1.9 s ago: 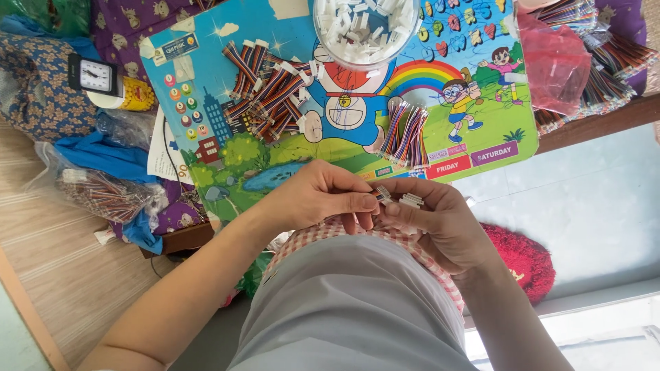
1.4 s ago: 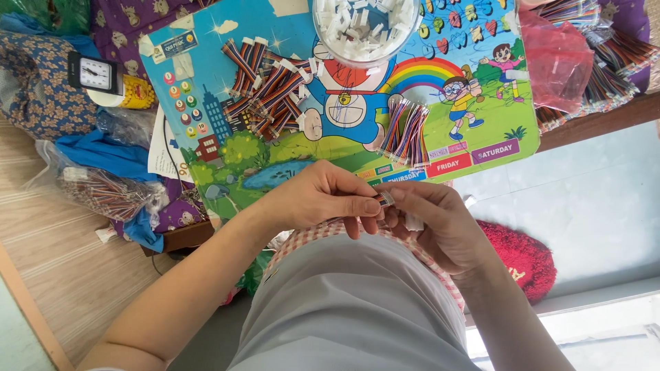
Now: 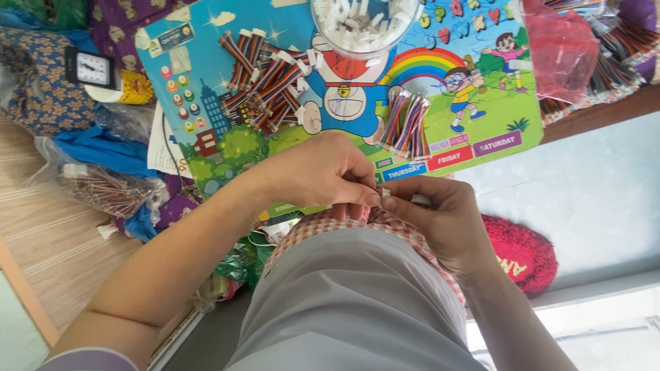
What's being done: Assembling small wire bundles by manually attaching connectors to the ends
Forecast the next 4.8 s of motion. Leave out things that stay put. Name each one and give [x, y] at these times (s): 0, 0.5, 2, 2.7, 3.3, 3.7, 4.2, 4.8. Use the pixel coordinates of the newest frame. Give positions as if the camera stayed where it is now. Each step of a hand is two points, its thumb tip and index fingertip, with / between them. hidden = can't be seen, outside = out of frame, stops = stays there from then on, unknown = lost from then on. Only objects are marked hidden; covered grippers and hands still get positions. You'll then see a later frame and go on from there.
multicolored wire bundle: [353, 204] [362, 190] [360, 173] [277, 89] stops
multicolored wire bundle: hidden hidden hidden [396, 127] [401, 143] [395, 132] [384, 141] [389, 184]
small white connector: [385, 194] [390, 182] [385, 175] [302, 80] stops
left hand: [374, 200]/[380, 209] [381, 173]/[383, 190] [368, 174]/[368, 180] [396, 139]/[379, 129] [400, 144]/[403, 142] [409, 155]/[419, 151] [393, 124]/[408, 123] [412, 181]/[390, 198]
right hand: [381, 203]/[382, 187] [387, 193]/[385, 174] [381, 178]/[383, 169] [407, 166]/[406, 166] [405, 159]/[391, 170] [398, 168]/[389, 173] [394, 180]/[386, 186] [407, 161]/[410, 151]

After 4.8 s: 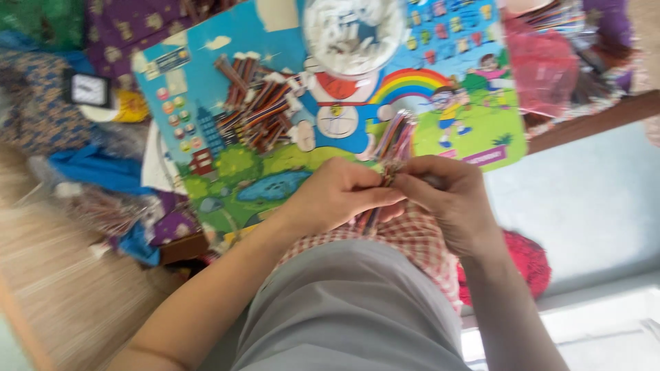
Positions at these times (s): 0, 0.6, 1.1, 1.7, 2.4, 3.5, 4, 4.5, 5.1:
multicolored wire bundle: [377, 202] [378, 225] [371, 218] [375, 222] [362, 208] [368, 203] [362, 214] [360, 216] [356, 219]
small white connector: hidden hidden hidden hidden hidden [409, 193] [390, 197] [385, 210] [386, 214]
left hand: [398, 200]/[378, 217] [411, 222]/[393, 235] [398, 216]/[393, 228] [398, 222]/[394, 231] [391, 198]/[395, 202] [386, 192]/[390, 202] [382, 217]/[387, 224] [374, 221]/[381, 225] [376, 221]/[381, 227]
right hand: [394, 180]/[396, 171] [378, 188]/[377, 182] [392, 188]/[379, 183] [403, 173]/[407, 211] [388, 163]/[384, 182] [410, 191]/[395, 158] [399, 188]/[385, 182] [385, 220]/[379, 194] [386, 231]/[381, 207]

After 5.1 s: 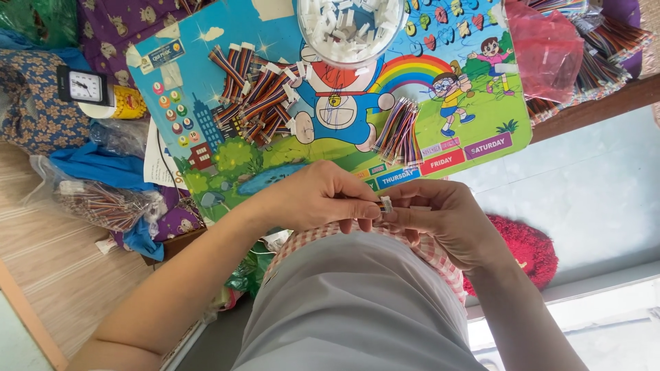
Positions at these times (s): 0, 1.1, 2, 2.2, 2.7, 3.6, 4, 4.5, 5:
multicolored wire bundle: [357, 210] [350, 207] [348, 207] [348, 205] [347, 197] [352, 195] [351, 196] [316, 87] [320, 93]
small white connector: [387, 205] [387, 201] [383, 201] [382, 200] [380, 194] [380, 193] [379, 195] [345, 125] [315, 64]
left hand: [377, 212]/[381, 218] [373, 206]/[379, 214] [368, 205]/[375, 218] [367, 203]/[372, 215] [368, 198]/[376, 208] [363, 193]/[366, 207] [366, 190]/[372, 206] [343, 112]/[344, 91] [381, 136]/[367, 144]
right hand: [387, 223]/[382, 198] [396, 211]/[388, 193] [394, 211]/[385, 195] [391, 208]/[383, 190] [379, 203]/[379, 188] [375, 201]/[379, 189] [374, 202]/[378, 193] [418, 170]/[412, 170] [370, 164]/[377, 153]

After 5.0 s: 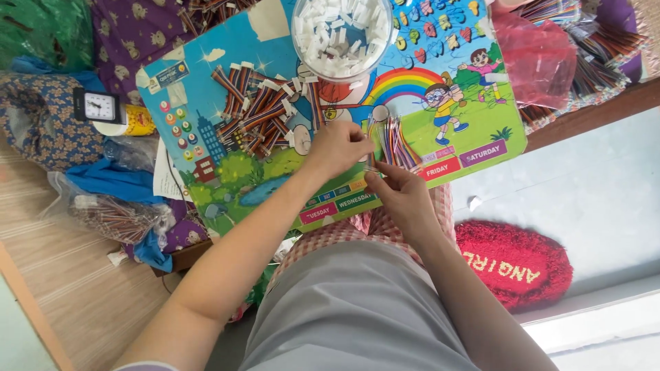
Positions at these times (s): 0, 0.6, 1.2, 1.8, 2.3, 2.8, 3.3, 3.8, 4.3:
multicolored wire bundle: [371, 144] [373, 152] [356, 161] [359, 219] [361, 213] [356, 202] [354, 217] [348, 219] [340, 221]
small white connector: hidden hidden hidden hidden hidden [402, 196] [384, 199] [380, 212] [379, 212]
left hand: [375, 147]/[362, 155] [382, 163]/[385, 167] [370, 166]/[377, 163] [379, 204]/[389, 198] [389, 205]/[394, 206] [372, 189]/[381, 191] [376, 225]/[383, 227] [368, 219]/[373, 226] [366, 218]/[369, 226]
right hand: [363, 175]/[371, 164] [369, 187]/[362, 183] [360, 197]/[357, 198] [375, 184]/[372, 179] [375, 177]/[372, 173] [406, 199]/[385, 154] [379, 194]/[377, 185] [385, 221]/[377, 207] [388, 219]/[378, 203]

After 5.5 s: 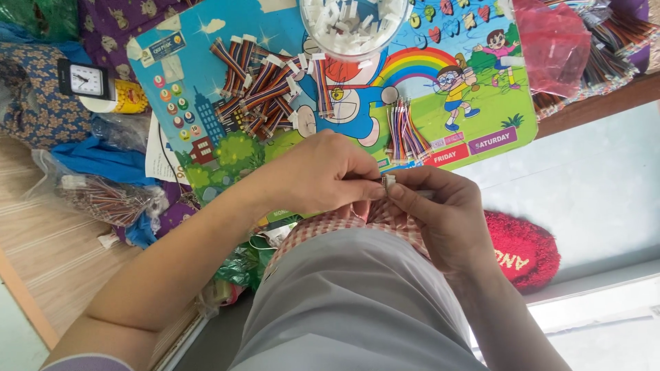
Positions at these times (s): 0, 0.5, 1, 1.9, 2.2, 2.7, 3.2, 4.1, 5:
left hand: [377, 185]/[381, 201] [369, 184]/[371, 202] [367, 180]/[373, 195] [365, 178]/[369, 197] [364, 180]/[370, 199] [370, 179]/[374, 175] [373, 180]/[366, 189] [374, 177]/[364, 181] [376, 177]/[367, 173]
right hand: [384, 193]/[385, 179] [383, 196]/[384, 187] [380, 190]/[380, 180] [375, 197]/[376, 186] [372, 200]/[374, 188] [394, 183]/[393, 169] [387, 186]/[384, 173] [393, 180]/[390, 168] [399, 182]/[392, 168]

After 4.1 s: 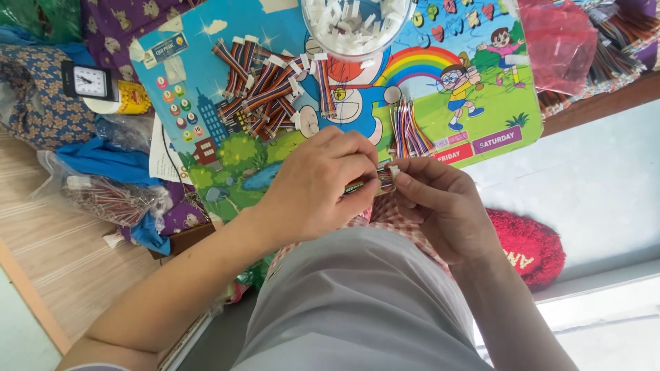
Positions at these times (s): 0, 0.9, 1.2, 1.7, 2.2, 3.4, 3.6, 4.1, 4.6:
left hand: [378, 179]/[367, 183] [379, 180]/[371, 176] [383, 176]/[378, 173] [386, 167]/[378, 168] [385, 173]/[382, 172] [375, 184]/[361, 187] [372, 178]/[356, 187] [380, 179]/[369, 189] [378, 183]/[363, 186]

